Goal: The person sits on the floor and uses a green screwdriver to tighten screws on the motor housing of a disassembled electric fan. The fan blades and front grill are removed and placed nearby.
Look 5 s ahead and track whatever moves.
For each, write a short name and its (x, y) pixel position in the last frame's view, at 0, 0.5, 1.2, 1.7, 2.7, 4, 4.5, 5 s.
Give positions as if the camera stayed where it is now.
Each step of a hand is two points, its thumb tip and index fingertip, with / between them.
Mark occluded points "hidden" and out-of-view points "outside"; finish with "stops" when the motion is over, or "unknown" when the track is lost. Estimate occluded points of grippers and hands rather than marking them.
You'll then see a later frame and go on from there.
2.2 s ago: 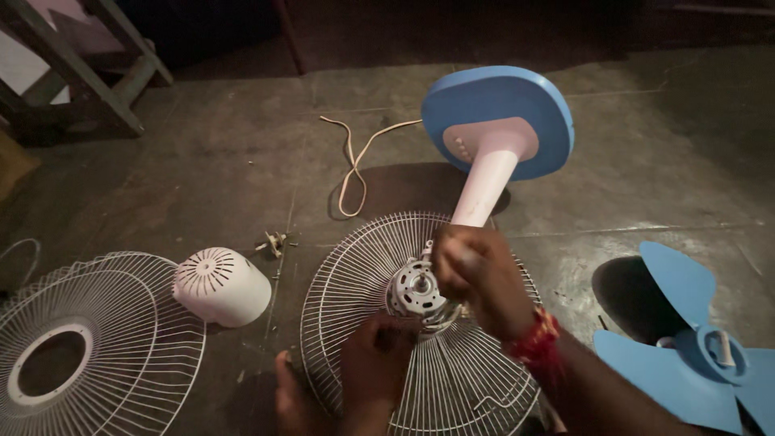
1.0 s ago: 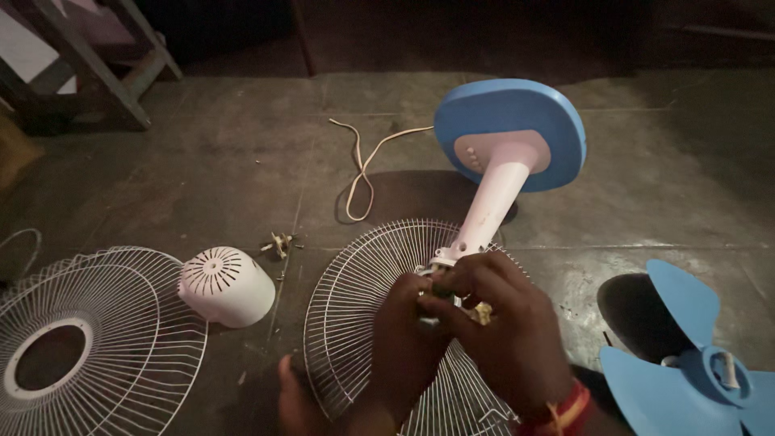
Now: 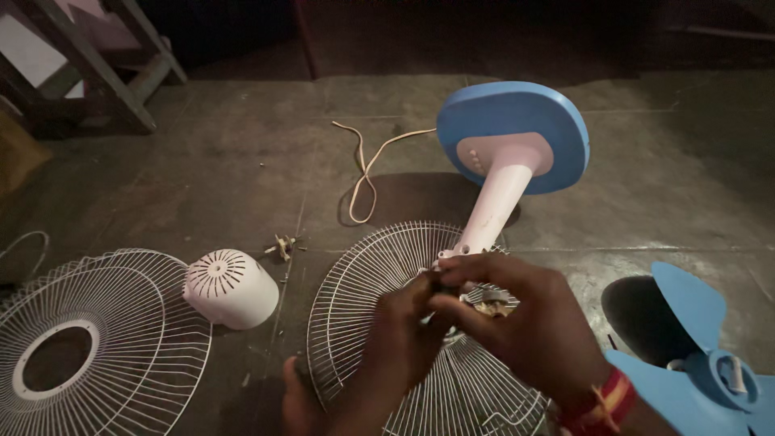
green screwdriver: (443, 289) (445, 283) (456, 302) (456, 290) (452, 303) (347, 259) (382, 280) (384, 282)
left hand: (458, 300)/(457, 285) (470, 306)/(450, 273) (457, 310)/(462, 289) (470, 318)/(454, 276) (462, 323)/(456, 307) (370, 260)/(360, 254) (405, 281)/(390, 284) (407, 280)/(392, 288)
right hand: (444, 309)/(446, 274) (449, 306)/(455, 270) (463, 307)/(436, 268) (458, 307)/(451, 273) (444, 328)/(443, 292) (455, 333)/(454, 322) (439, 330)/(445, 332) (433, 324)/(454, 326)

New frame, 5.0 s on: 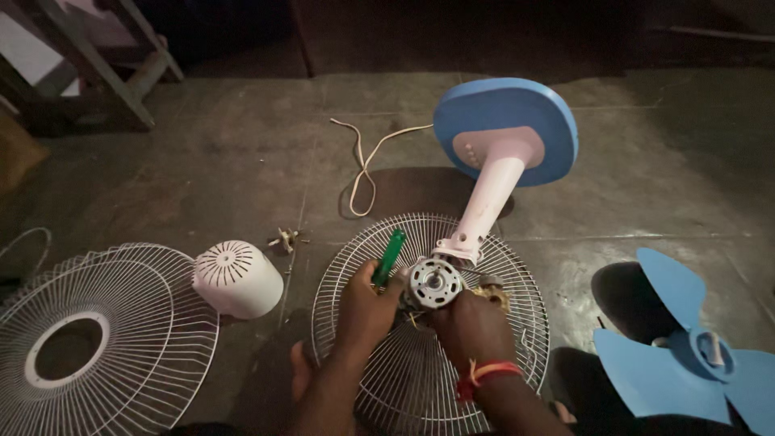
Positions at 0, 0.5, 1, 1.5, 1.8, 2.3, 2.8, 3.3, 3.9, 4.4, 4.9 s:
right hand: (430, 311)/(450, 313) (441, 307)/(447, 318) (448, 313)/(448, 317) (432, 311)/(447, 312) (434, 321)/(436, 314) (435, 321)/(434, 315) (447, 313)/(444, 318) (430, 313)/(446, 320) (447, 309)/(455, 318) (431, 316)/(438, 316) (438, 323)/(442, 319)

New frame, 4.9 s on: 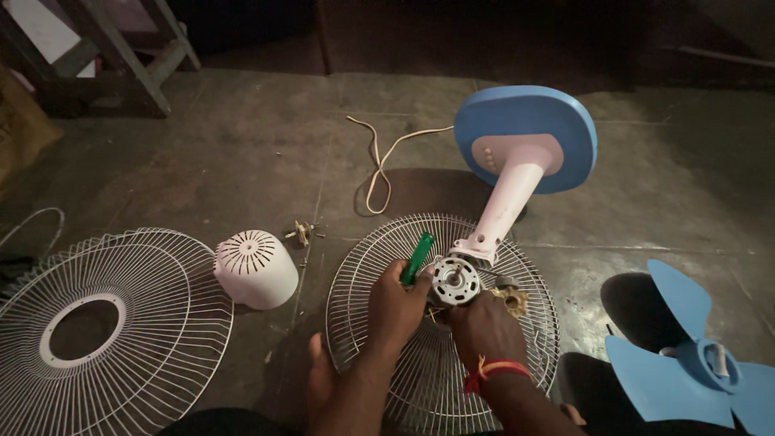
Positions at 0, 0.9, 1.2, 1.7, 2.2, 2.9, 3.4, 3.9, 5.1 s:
green screwdriver: (409, 274) (409, 275) (409, 274) (412, 270) (426, 332) (433, 327) (433, 318) (445, 320) (504, 289)
left hand: (433, 268)/(418, 275) (429, 269)/(412, 276) (429, 268)/(416, 279) (432, 261)/(421, 273) (444, 314)/(445, 338) (449, 317)/(454, 336) (457, 310)/(456, 331) (469, 309)/(465, 321) (459, 347)/(454, 326)
right hand: (458, 320)/(461, 316) (459, 309)/(467, 313) (453, 314)/(455, 310) (453, 315)/(449, 307) (460, 325)/(462, 318) (459, 323)/(458, 317) (471, 306)/(467, 316) (466, 312)/(466, 319) (508, 268)/(506, 271)

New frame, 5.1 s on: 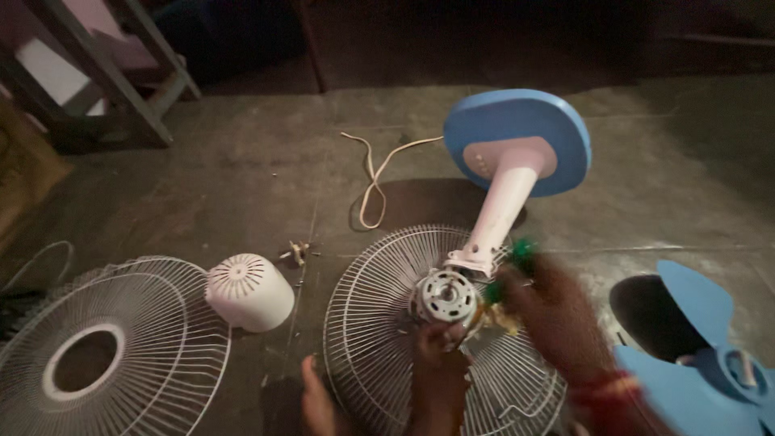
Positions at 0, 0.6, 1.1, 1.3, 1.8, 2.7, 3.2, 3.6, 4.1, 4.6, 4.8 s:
left hand: (459, 349)/(454, 327) (467, 342)/(454, 321) (459, 345)/(445, 323) (456, 343)/(446, 323) (462, 334)/(444, 324) (464, 341)/(446, 325) (468, 342)/(449, 325) (466, 336)/(447, 323) (458, 332)/(452, 323) (457, 322)/(455, 324) (457, 324)/(454, 322)
right hand: (499, 266)/(499, 269) (516, 273)/(532, 246) (505, 286)/(519, 256) (507, 289)/(520, 254) (486, 288)/(492, 272) (485, 282)/(493, 251) (483, 280)/(495, 258) (489, 282)/(495, 256) (489, 276)/(502, 253) (486, 272)/(500, 245) (499, 267)/(501, 243)

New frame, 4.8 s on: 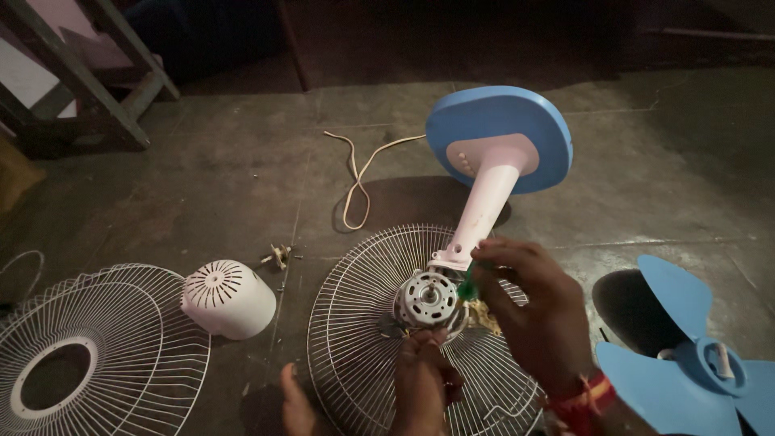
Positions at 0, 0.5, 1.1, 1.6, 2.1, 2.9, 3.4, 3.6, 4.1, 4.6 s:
green screwdriver: (467, 289) (464, 293) (460, 291) (464, 290) (459, 294) (462, 288) (482, 285) (492, 283) (499, 280) (483, 288)
left hand: (440, 337)/(437, 335) (440, 335)/(432, 335) (441, 339)/(433, 337) (436, 343)/(431, 336) (431, 346)/(427, 333) (434, 346)/(428, 336) (442, 309)/(432, 293) (462, 345)/(446, 327) (462, 350)/(440, 327) (470, 364)/(457, 366)
right hand: (476, 279)/(478, 255) (466, 287)/(473, 259) (465, 290)/(469, 257) (463, 288)/(466, 259) (462, 288)/(471, 260) (469, 282)/(475, 254) (494, 263)/(501, 238) (516, 264)/(524, 242) (526, 260)/(533, 244) (506, 274)/(511, 259)

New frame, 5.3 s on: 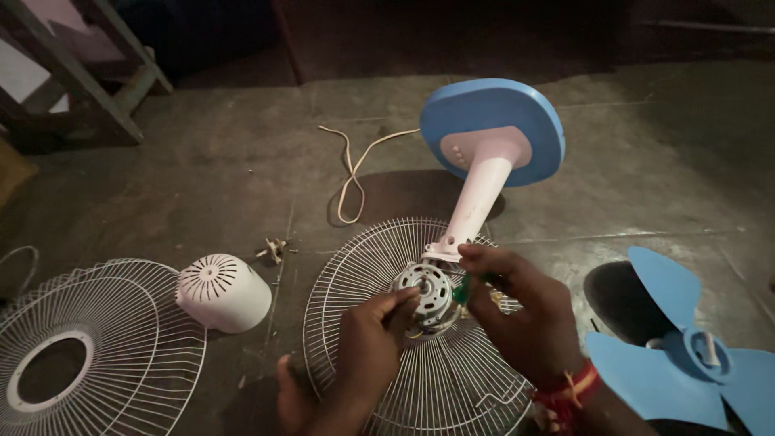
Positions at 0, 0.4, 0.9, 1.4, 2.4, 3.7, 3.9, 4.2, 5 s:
green screwdriver: (461, 292) (462, 293) (464, 297) (455, 312) hidden hidden hidden hidden hidden
left hand: (417, 305)/(417, 294) (424, 306)/(433, 290) (426, 307)/(433, 293) (430, 302)/(443, 291) (454, 278)/(466, 273) (459, 291)/(446, 281) (450, 286)/(443, 286) (430, 305)/(429, 303) (450, 293)/(441, 291)
right hand: (473, 289)/(475, 260) (471, 292)/(475, 271) (473, 294)/(473, 278) (473, 335)/(472, 319) (444, 264)/(433, 275) (435, 211)/(444, 251) (438, 227)/(440, 273) (402, 228)/(428, 263) (433, 207)/(435, 248)

